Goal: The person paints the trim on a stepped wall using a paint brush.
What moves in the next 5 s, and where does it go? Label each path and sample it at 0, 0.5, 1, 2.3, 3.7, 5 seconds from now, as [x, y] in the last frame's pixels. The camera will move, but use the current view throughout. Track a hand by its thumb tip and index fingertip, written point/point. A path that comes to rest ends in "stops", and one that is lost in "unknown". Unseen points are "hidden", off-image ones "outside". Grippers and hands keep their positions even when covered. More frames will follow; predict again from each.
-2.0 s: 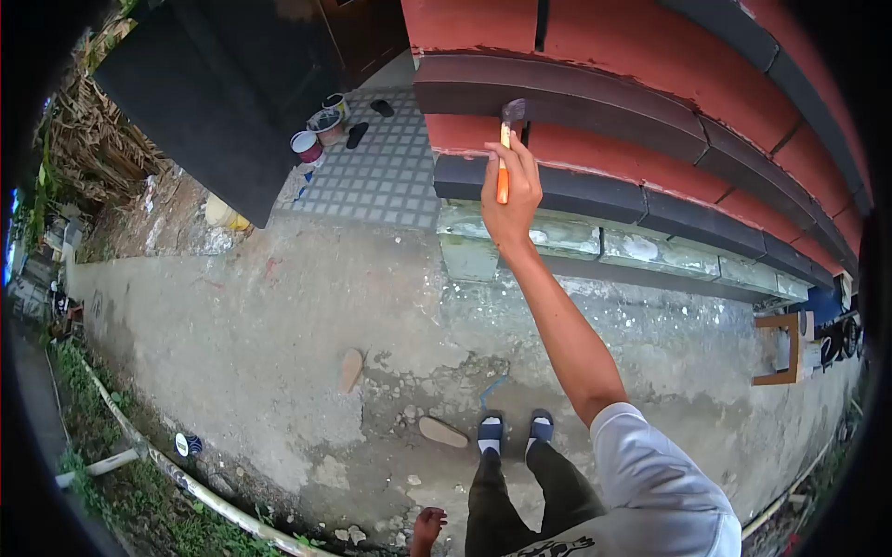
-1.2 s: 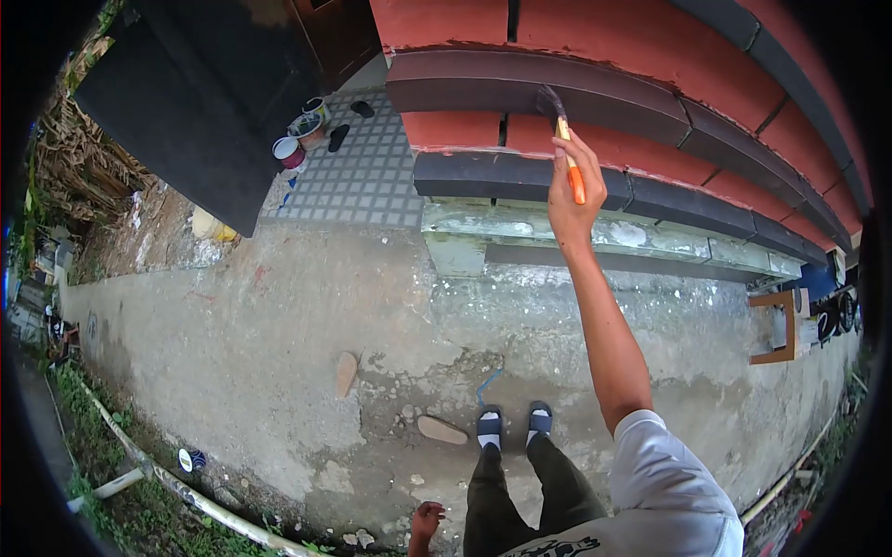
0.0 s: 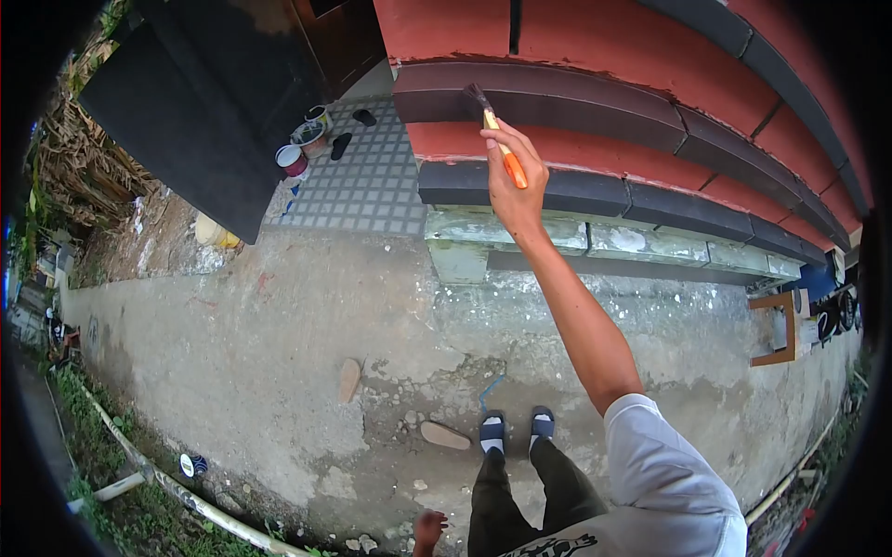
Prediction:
paint brush with orange handle: [496, 131] [698, 165] [599, 160] [666, 173] [789, 455] hidden
left hand: [438, 515]/[442, 514] [437, 496]/[439, 496] [437, 515]/[440, 514] [444, 504]/[445, 502] [650, 410]/[648, 412] [805, 371]/[802, 372]
right hand: [495, 141]/[489, 132] [694, 177]/[693, 168] [590, 167]/[589, 158] [662, 180]/[660, 171] [790, 459]/[788, 454] unknown

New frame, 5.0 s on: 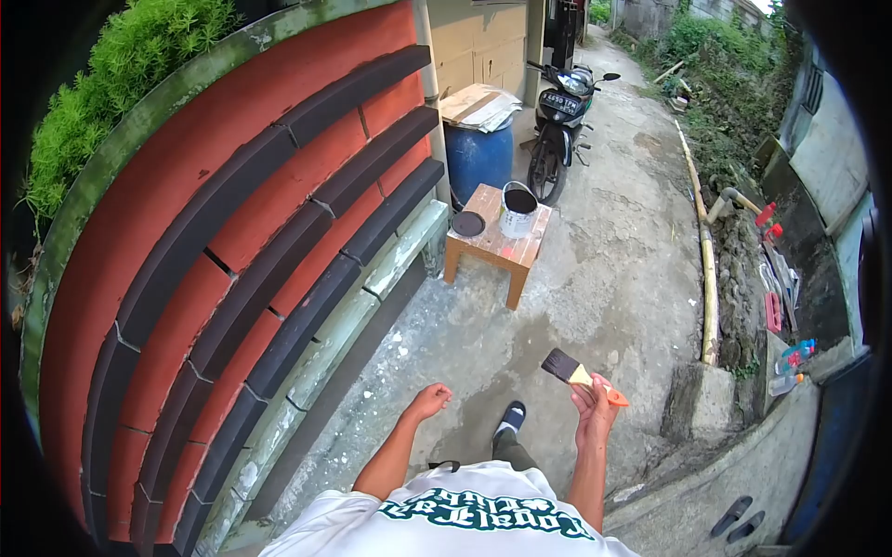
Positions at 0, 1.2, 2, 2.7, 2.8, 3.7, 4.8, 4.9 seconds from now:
paint brush with orange handle: [584, 377] [583, 171] [518, 191] [514, 203] [515, 200] [537, 177] [511, 173] [504, 173]
left hand: [448, 394]/[449, 395] [496, 247]/[497, 250] [564, 332]/[567, 338] [582, 321]/[584, 327] [573, 322]/[575, 327] [529, 291]/[529, 294] [485, 359]/[488, 359] [486, 358]/[491, 358]
right hand: [600, 381]/[597, 376] [589, 165]/[589, 170] [517, 191]/[515, 190] [512, 202]/[511, 201] [513, 199]/[513, 199] [547, 168]/[543, 175] [523, 169]/[517, 175] [516, 168]/[509, 174]

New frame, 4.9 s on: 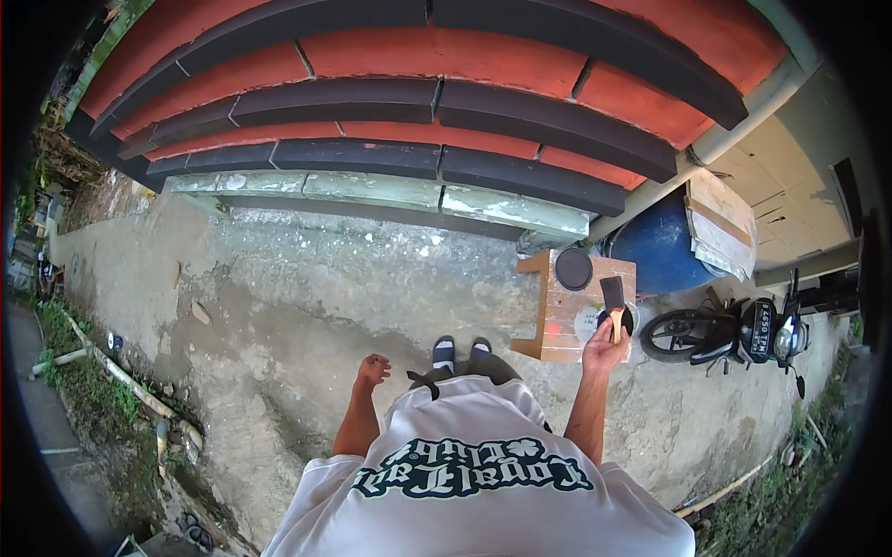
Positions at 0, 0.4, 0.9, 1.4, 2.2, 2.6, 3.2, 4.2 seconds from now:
paint brush with orange handle: [615, 311] [587, 270] [545, 230] [490, 174] [472, 149] [529, 155] [498, 150] [587, 180]
left hand: [384, 356]/[388, 360] [383, 376]/[386, 378] [375, 383]/[380, 384] [346, 370]/[352, 371] [341, 363]/[346, 366] [348, 356]/[352, 358] [384, 358]/[388, 362] [398, 346]/[401, 349]
right hand: [626, 327]/[616, 318] [602, 280]/[593, 277] [559, 231]/[555, 231] [496, 162]/[493, 173] [463, 145]/[469, 149] [529, 150]/[535, 153] [494, 147]/[498, 151] [580, 176]/[582, 179]

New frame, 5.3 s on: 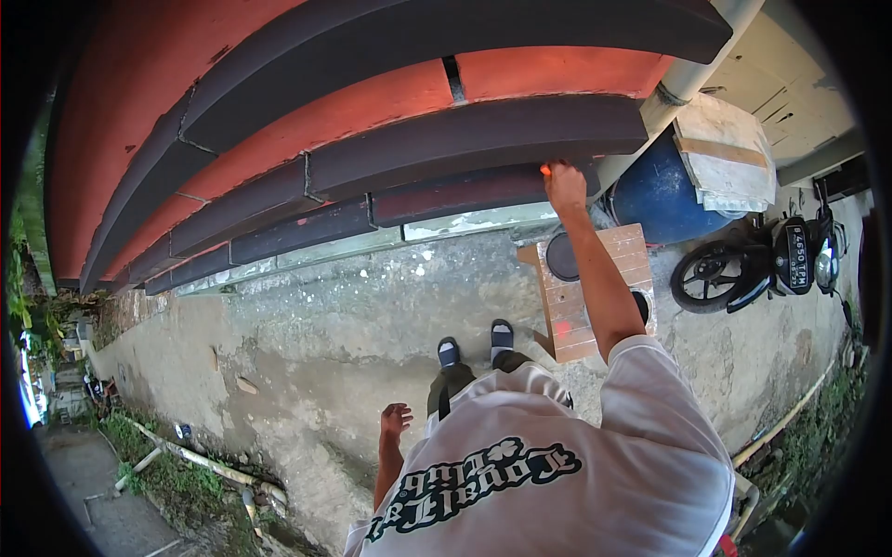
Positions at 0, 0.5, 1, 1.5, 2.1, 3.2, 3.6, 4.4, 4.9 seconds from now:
paint brush with orange handle: [548, 171] [581, 163] [561, 168] [560, 184] [546, 190] [573, 184] [551, 185] [571, 181] [538, 183]
left hand: [400, 405]/[406, 405] [391, 397]/[397, 396] [395, 409]/[400, 408] [393, 400]/[398, 399] [393, 409]/[398, 408] [388, 412]/[393, 411] [390, 412]/[396, 411] [385, 412]/[390, 412] [367, 411]/[372, 410]
right hand: [545, 171]/[551, 163] [571, 157]/[579, 158] [545, 160]/[552, 157] [552, 176]/[559, 180] [539, 179]/[546, 185] [570, 175]/[576, 183] [547, 177]/[554, 183] [567, 172]/[572, 177] [533, 173]/[540, 177]

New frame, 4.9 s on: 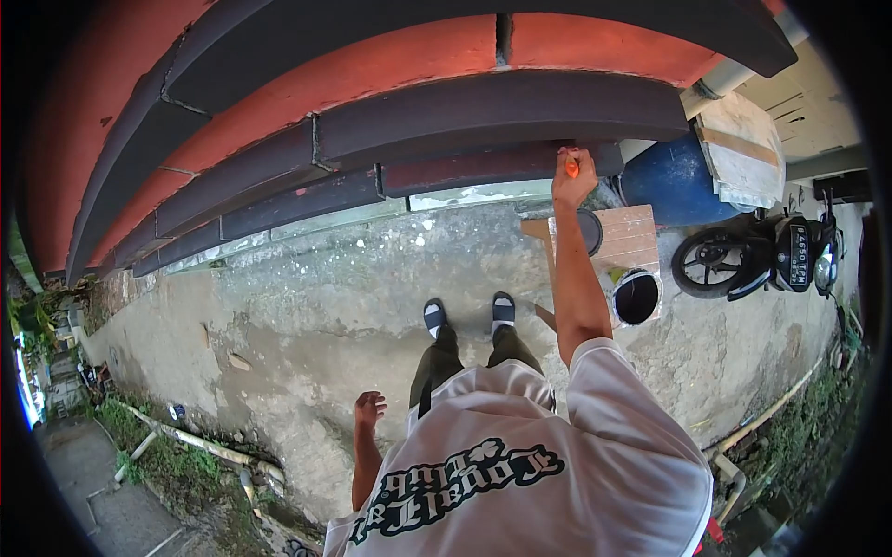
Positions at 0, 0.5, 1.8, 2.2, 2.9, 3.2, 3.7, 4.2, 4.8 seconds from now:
paint brush with orange handle: [570, 160] [538, 161] [455, 168] [425, 172] [376, 184] [366, 187] [385, 181] [482, 166] [514, 171]
left hand: [374, 395]/[379, 393] [357, 400]/[363, 399] [323, 397]/[329, 396] [324, 397]/[331, 397] [322, 404]/[328, 403] [320, 405]/[326, 404] [324, 403]/[331, 402] [339, 402]/[346, 400] [350, 391]/[356, 390]
right hand: [565, 150]/[572, 155] [532, 150]/[539, 155] [450, 160]/[457, 163] [420, 166]/[427, 168] [373, 176]/[379, 179] [363, 180]/[368, 181] [378, 178]/[382, 177] [474, 160]/[480, 164] [509, 164]/[517, 171]

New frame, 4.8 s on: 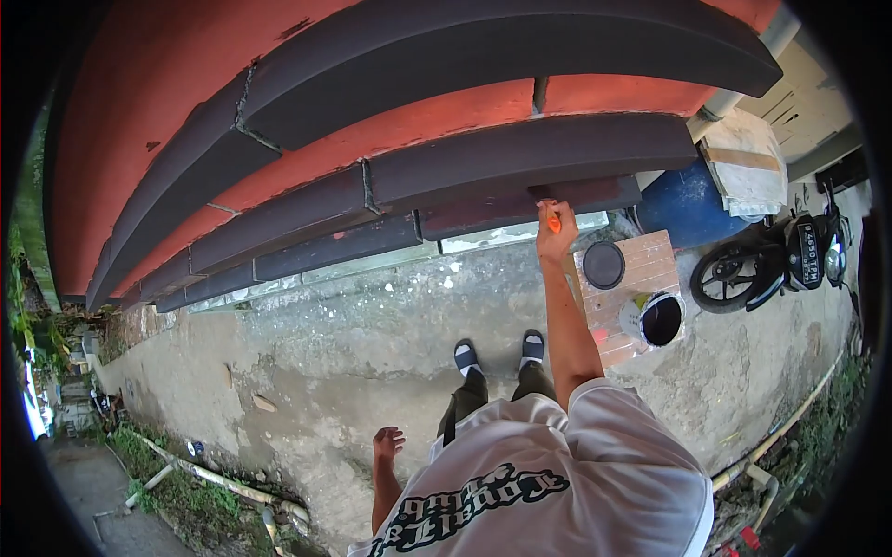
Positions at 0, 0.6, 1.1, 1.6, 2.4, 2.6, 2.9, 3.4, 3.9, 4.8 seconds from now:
paint brush with orange handle: [548, 210] [602, 205] [633, 203] [649, 195] [649, 193] [644, 192] [648, 192] [657, 198] [651, 184] [646, 191]
left hand: [392, 429]/[397, 428] [417, 420]/[421, 419] [431, 418]/[434, 417] [433, 424]/[436, 423] [429, 430]/[432, 429] [426, 428]/[429, 427] [425, 430]/[428, 428] [432, 429]/[434, 428] stops
right hand: [543, 204]/[550, 210] [597, 198]/[603, 203] [630, 196]/[635, 201] [647, 187]/[651, 192] [647, 184]/[651, 192] [642, 182]/[645, 191] [645, 182]/[649, 190] [649, 189]/[654, 192] [647, 186]/[648, 182] [638, 191]/[638, 189]

